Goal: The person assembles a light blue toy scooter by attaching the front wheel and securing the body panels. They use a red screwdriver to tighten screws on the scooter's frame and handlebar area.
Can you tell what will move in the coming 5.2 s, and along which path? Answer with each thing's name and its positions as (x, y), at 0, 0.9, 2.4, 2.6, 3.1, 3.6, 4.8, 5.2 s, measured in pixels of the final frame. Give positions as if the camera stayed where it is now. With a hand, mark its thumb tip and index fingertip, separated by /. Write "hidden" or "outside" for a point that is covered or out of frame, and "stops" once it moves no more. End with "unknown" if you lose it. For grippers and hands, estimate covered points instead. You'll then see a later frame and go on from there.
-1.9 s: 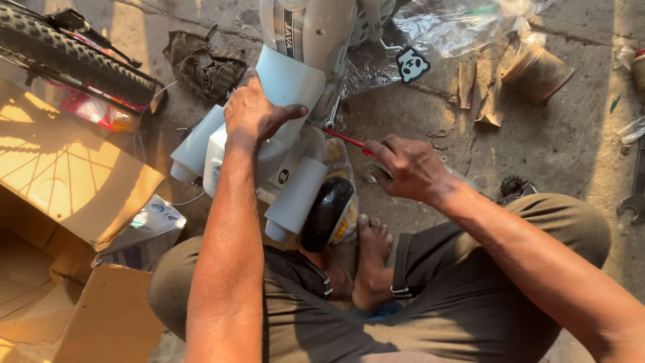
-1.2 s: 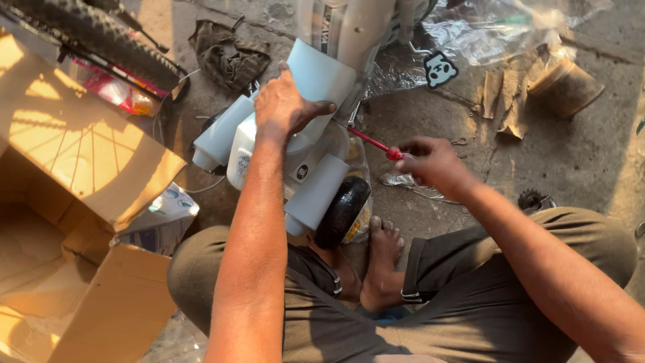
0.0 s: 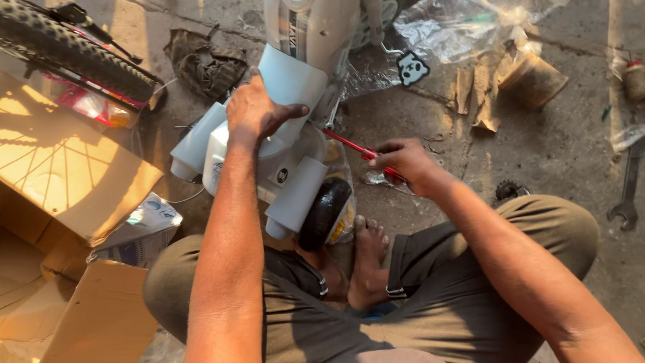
light blue and grey toy scooter: (287, 89) (273, 87) (279, 86) (278, 88) (282, 85) (286, 89) (292, 84) (280, 88)
red screwdriver: (370, 156) (359, 147) (362, 148) (364, 148) (362, 152) (366, 150) (370, 153) (379, 161)
left hand: (306, 112)/(261, 83) (295, 110)/(260, 86) (297, 108)/(254, 70) (297, 109)/(259, 78) (298, 108)/(257, 76) (300, 108)/(267, 82) (300, 101)/(267, 69) (347, 161)/(341, 165)
right hand: (374, 166)/(372, 159) (366, 146)/(363, 145) (369, 161)/(363, 138) (370, 144)/(380, 135) (366, 166)/(365, 143) (374, 144)/(380, 133) (373, 161)/(372, 141) (387, 173)/(385, 155)

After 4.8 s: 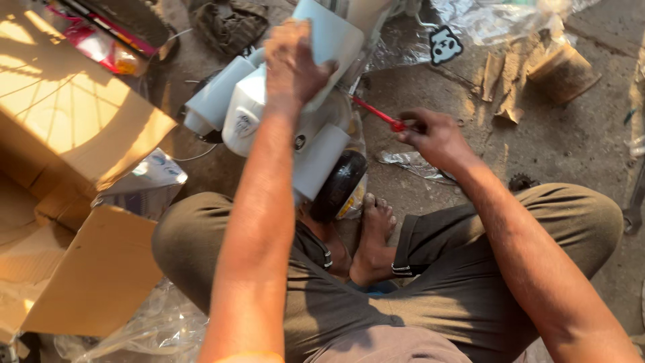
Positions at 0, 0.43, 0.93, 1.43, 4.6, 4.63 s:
light blue and grey toy scooter: (322, 45) (310, 48) (310, 48) (310, 48) hidden hidden
red screwdriver: (397, 126) (401, 138) (391, 133) (396, 122) (384, 79) (384, 82)
left hand: (336, 61)/(308, 20) (371, 133)/(363, 137) (385, 123)/(379, 121) (393, 118)/(383, 108) unknown
right hand: (400, 135)/(401, 115) (408, 151)/(408, 133) (397, 147)/(397, 131) (404, 136)/(399, 120) (392, 83)/(392, 85) (390, 81)/(393, 80)

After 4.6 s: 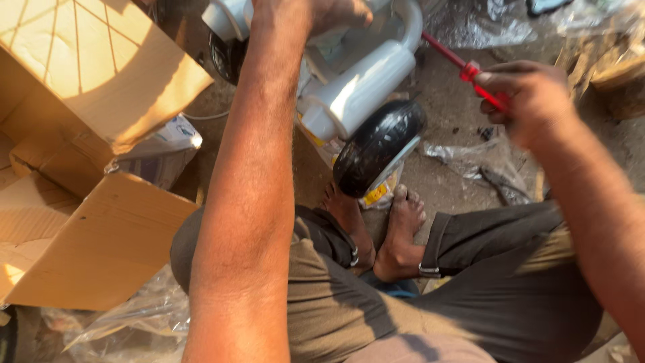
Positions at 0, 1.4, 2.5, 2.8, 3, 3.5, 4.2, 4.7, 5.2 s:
light blue and grey toy scooter: hidden outside outside outside outside (380, 20) (392, 14) (405, 29) (427, 24)
red screwdriver: (470, 72) (457, 98) (444, 104) (446, 104) (452, 131) (502, 99) (425, 38) (460, 23) (509, 32)
right hand: (482, 73)/(480, 72) (473, 98)/(472, 90) (455, 101)/(448, 102) (458, 106)/(446, 100) (463, 132)/(451, 120) (512, 111)/(491, 89) (409, 30)/(404, 44) (441, 24)/(433, 38) (493, 48)/(495, 44)

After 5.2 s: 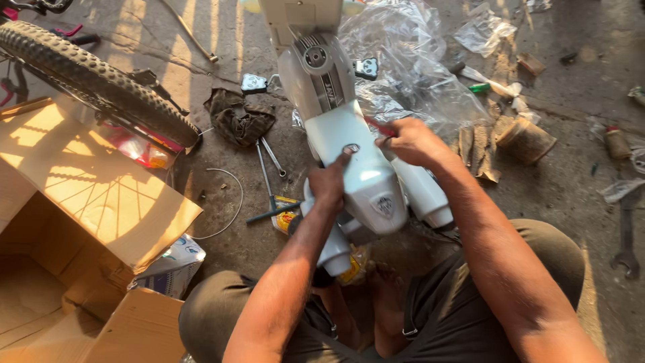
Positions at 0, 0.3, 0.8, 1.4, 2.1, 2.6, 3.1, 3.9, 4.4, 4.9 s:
light blue and grey toy scooter: (341, 136) (344, 123) (351, 99) (347, 106) (360, 115) (369, 139) (350, 125) (334, 146) (312, 167) (311, 164)
red screwdriver: (385, 130) (430, 156) (410, 172) (404, 170) (454, 170) (491, 161) (478, 175) (463, 142) (474, 140) (345, 271)
left hand: (349, 153)/(338, 157) (348, 140)/(335, 154) (286, 92)/(297, 109) (297, 81)/(313, 84) (283, 104)/(302, 108) (261, 115)/(262, 127) (139, 44)/(150, 36) (174, 160)/(173, 165) (179, 220)/(150, 229) (321, 209)/(311, 212)
right hand: (377, 142)/(383, 137) (416, 163)/(422, 155) (393, 169)/(408, 161) (380, 173)/(398, 162) (446, 145)/(432, 155) (474, 148)/(471, 153) (456, 162)/(454, 167) (454, 119)/(445, 128) (455, 133)/(456, 123) (340, 254)/(332, 263)

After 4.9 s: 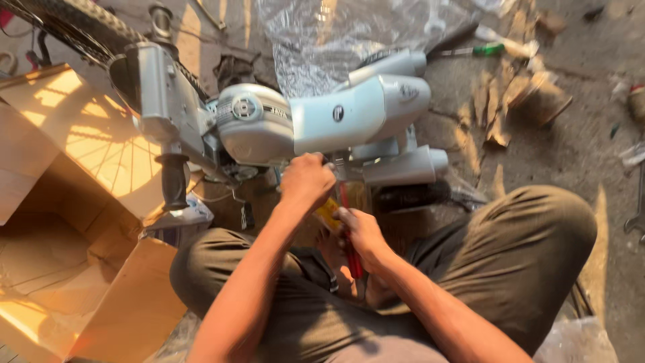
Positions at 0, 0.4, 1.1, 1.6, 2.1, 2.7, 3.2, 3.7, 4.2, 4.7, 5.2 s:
red screwdriver: (348, 224) (353, 218) (355, 212) (351, 236) (359, 231) (345, 209) (357, 211) stops
left hand: (326, 165)/(317, 169) (343, 162)/(341, 162) (347, 169)/(341, 168) (345, 168)/(340, 158) (348, 165)/(341, 160) (335, 165)/(336, 160) (340, 169)/(340, 170) (342, 170)/(345, 166) stops
right hand: (344, 208)/(336, 216) (348, 210)/(345, 219) (351, 205)/(347, 210) (346, 244)/(345, 230) (352, 232)/(350, 223) (345, 199)/(338, 204) (356, 200)/(349, 201) stops

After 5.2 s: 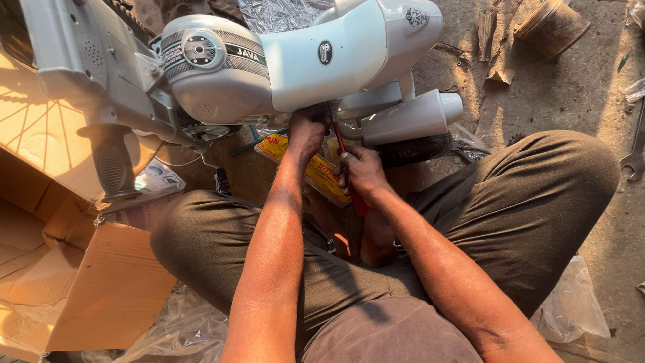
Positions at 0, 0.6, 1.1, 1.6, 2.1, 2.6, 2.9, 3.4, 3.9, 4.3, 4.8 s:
light blue and grey toy scooter: (300, 65) (300, 66) (312, 59) (304, 62) (305, 63) (307, 62) (306, 62) (308, 62) (309, 63) (308, 61) (313, 69)
red screwdriver: (348, 166) (342, 167) (344, 167) (350, 164) (352, 169) (352, 174) (351, 173) (350, 172) (350, 170) (346, 176) (348, 185)
left hand: (326, 120)/(331, 115) (327, 120)/(331, 109) (330, 110)/(336, 108) (331, 112)/(335, 107) (347, 120)/(341, 112) stops

